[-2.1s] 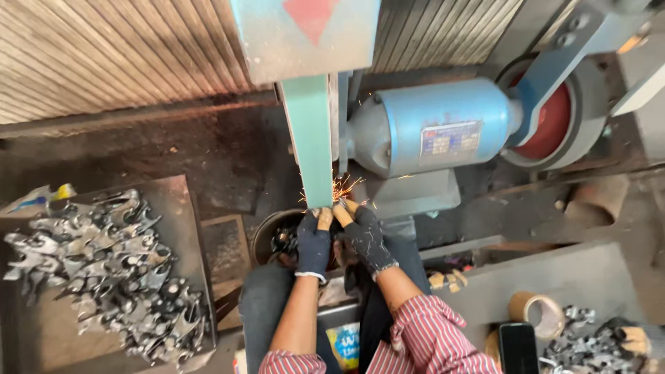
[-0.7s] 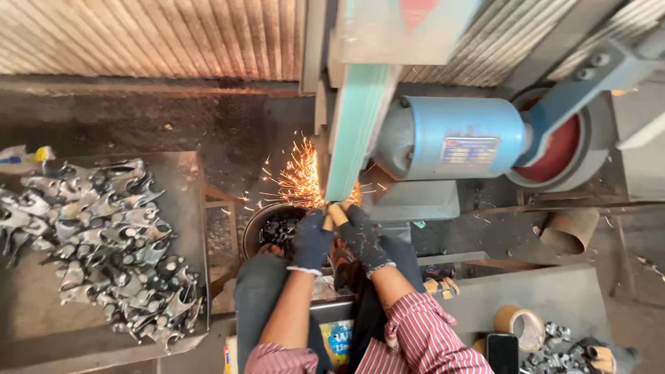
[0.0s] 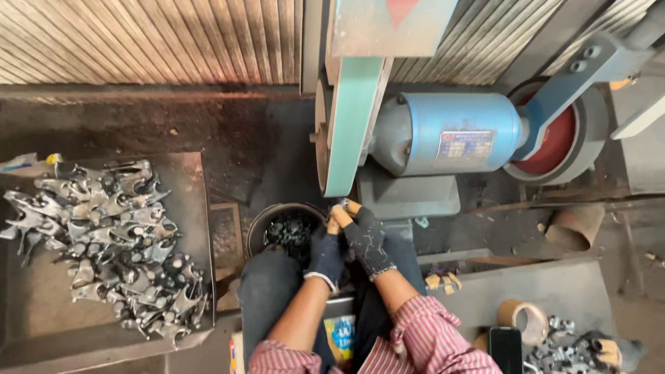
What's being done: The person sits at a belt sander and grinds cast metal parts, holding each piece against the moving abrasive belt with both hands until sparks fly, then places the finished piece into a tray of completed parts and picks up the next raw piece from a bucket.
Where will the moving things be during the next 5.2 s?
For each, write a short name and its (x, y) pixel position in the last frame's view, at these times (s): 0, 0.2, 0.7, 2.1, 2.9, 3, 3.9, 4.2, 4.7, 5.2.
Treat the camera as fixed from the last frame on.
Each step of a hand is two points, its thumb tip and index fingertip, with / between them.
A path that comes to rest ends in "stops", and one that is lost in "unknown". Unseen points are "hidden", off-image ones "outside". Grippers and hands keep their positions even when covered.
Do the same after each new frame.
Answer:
forked cast metal part: (341, 205) (330, 201) (334, 203) (332, 213) (337, 246) (343, 268) (336, 244) (338, 243) (334, 215) (329, 209)
left hand: (333, 215)/(341, 210) (330, 207)/(333, 200) (336, 203)/(335, 200) (340, 217)/(342, 210) (346, 275)/(330, 233) (357, 284)/(337, 238) (343, 255)/(344, 229) (350, 262)/(349, 231) (337, 223)/(343, 215) (326, 223)/(319, 218)
right hand: (338, 210)/(339, 208) (332, 204)/(329, 205) (345, 204)/(338, 204) (325, 220)/(324, 213) (338, 265)/(325, 250) (351, 266)/(329, 260) (331, 262)/(331, 223) (346, 235)/(329, 235) (325, 233)/(324, 221) (337, 218)/(336, 216)

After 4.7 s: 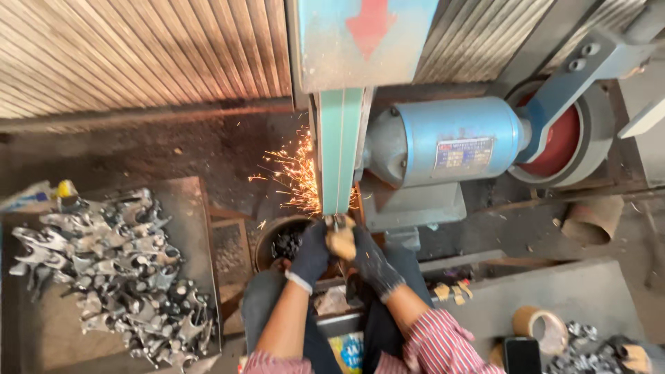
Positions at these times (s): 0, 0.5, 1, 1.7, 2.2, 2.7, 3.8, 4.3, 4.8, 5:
forked cast metal part: (337, 223) (331, 217) (354, 217) hidden hidden hidden hidden hidden hidden hidden
forked cast metal part: hidden hidden hidden hidden (255, 268) (320, 227) (345, 212) (355, 209) (334, 212) (332, 209)
left hand: (340, 231)/(346, 222) (330, 230)/(323, 226) (357, 232)/(348, 220) (198, 280)/(197, 259) (255, 279)/(245, 274) (323, 241)/(323, 239) (346, 216)/(343, 212) (357, 221)/(361, 211) (332, 225)/(327, 216) (332, 220)/(328, 216)
right hand: (328, 242)/(327, 229) (340, 226)/(339, 223) (368, 214)/(361, 214) (336, 259)/(342, 244) (301, 286)/(305, 272) (331, 225)/(318, 222) (352, 206)/(344, 208) (369, 214)/(371, 194) (335, 216)/(328, 219) (331, 214)/(329, 213)

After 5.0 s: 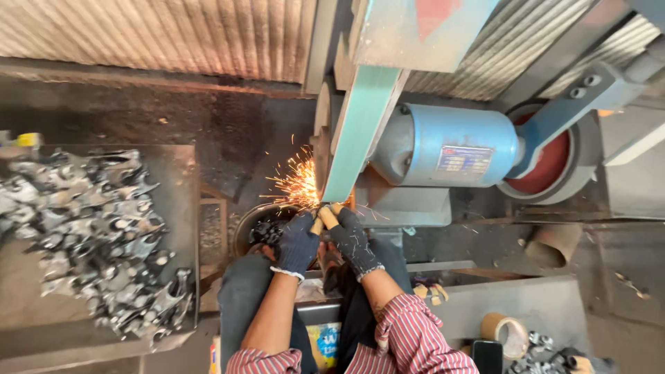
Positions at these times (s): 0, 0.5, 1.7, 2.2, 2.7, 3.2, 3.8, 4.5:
forked cast metal part: (325, 207) (323, 208) (335, 210) (334, 232) (330, 220) (326, 246) (332, 215) (329, 230)
left hand: (324, 217)/(320, 213) (324, 214)/(312, 216) (339, 211)/(339, 210) (335, 242)/(337, 223) (326, 207)/(339, 209) (324, 273)/(319, 231) (336, 228)/(339, 217) (324, 221)/(334, 217)
right hand: (324, 211)/(322, 210) (339, 208)/(325, 204) (351, 210)/(343, 206) (334, 244)/(333, 229) (321, 236)/(319, 211) (324, 267)/(322, 242) (324, 243)/(321, 219) (323, 251)/(319, 226)

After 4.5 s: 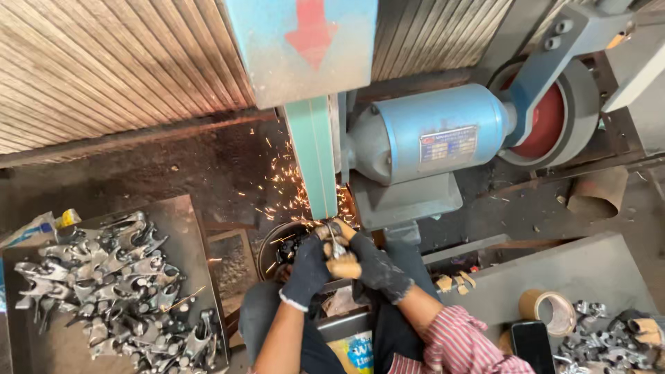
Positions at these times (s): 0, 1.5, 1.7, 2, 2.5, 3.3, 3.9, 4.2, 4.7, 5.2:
forked cast metal part: hidden hidden hidden (297, 268) (399, 306) hidden hidden hidden hidden hidden
forked cast metal part: hidden hidden hidden hidden hidden hidden (185, 321) (299, 290) (332, 256) (323, 220)
left hand: (329, 233)/(338, 226) (210, 283)/(211, 279) (200, 288)/(199, 289) (292, 282)/(287, 266) (347, 309)/(341, 291) (306, 322)/(296, 308) (197, 325)/(189, 312) (288, 303)/(279, 293) (334, 267)/(328, 264) (323, 226)/(328, 223)
right hand: (330, 265)/(322, 240) (345, 243)/(348, 229) (309, 298)/(304, 269) (317, 276)/(309, 254) (410, 309)/(401, 280) (505, 308)/(509, 288) (309, 320)/(306, 292) (318, 303)/(316, 272) (344, 256)/(330, 255) (333, 221)/(330, 215)

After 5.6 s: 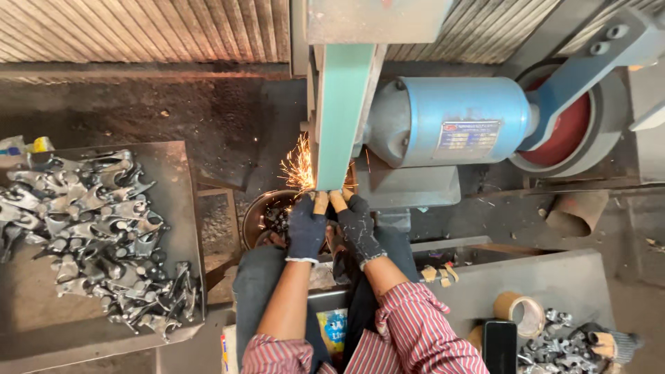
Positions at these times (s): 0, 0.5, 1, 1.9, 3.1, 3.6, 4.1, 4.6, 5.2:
forked cast metal part: (327, 193) (348, 199) (322, 191) (336, 191) (347, 192) (338, 215) (331, 212) (339, 230) (329, 200)
left hand: (324, 194)/(322, 193) (347, 216)/(343, 202) (319, 200)/(318, 194) (332, 203)/(342, 198) (348, 201)/(346, 196) (339, 223)/(342, 207) (337, 226)/(338, 206) (346, 261)/(327, 218) (327, 192)/(338, 189)
right hand: (333, 192)/(327, 190) (357, 204)/(358, 189) (320, 193)/(322, 188) (329, 197)/(332, 194) (358, 200)/(352, 195) (338, 243)/(328, 211) (322, 231)/(322, 209) (332, 250)/(326, 229) (317, 213)/(318, 203)

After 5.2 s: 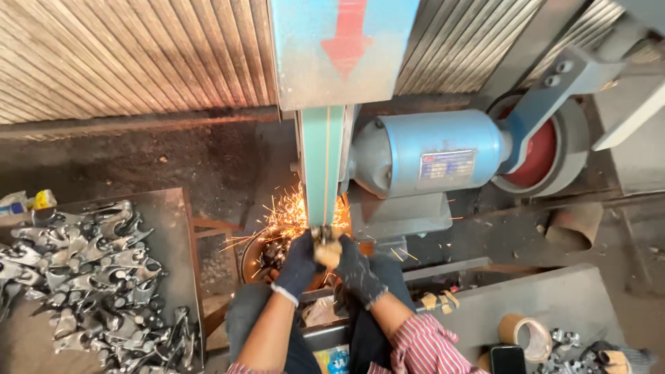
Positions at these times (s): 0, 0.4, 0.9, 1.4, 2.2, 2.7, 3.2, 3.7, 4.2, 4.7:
forked cast metal part: hidden hidden hidden hidden hidden (321, 301) (309, 229) (335, 227) (345, 226) (319, 226)
left hand: (321, 226)/(332, 222) (326, 244)/(330, 235) (327, 249)/(323, 244) (338, 237)/(331, 231) (201, 334)/(191, 321) (335, 322)/(307, 294) (315, 237)/(309, 236) (332, 229)/(329, 225) (343, 232)/(345, 228) (315, 239)/(313, 230)
right hand: (313, 248)/(314, 238) (319, 247)/(318, 243) (331, 241)/(324, 242) (349, 230)/(345, 230) (301, 286)/(305, 266) (328, 273)/(316, 268) (319, 221)/(307, 227) (342, 226)/(334, 225) (361, 227)/(355, 217) (318, 232)/(314, 229)

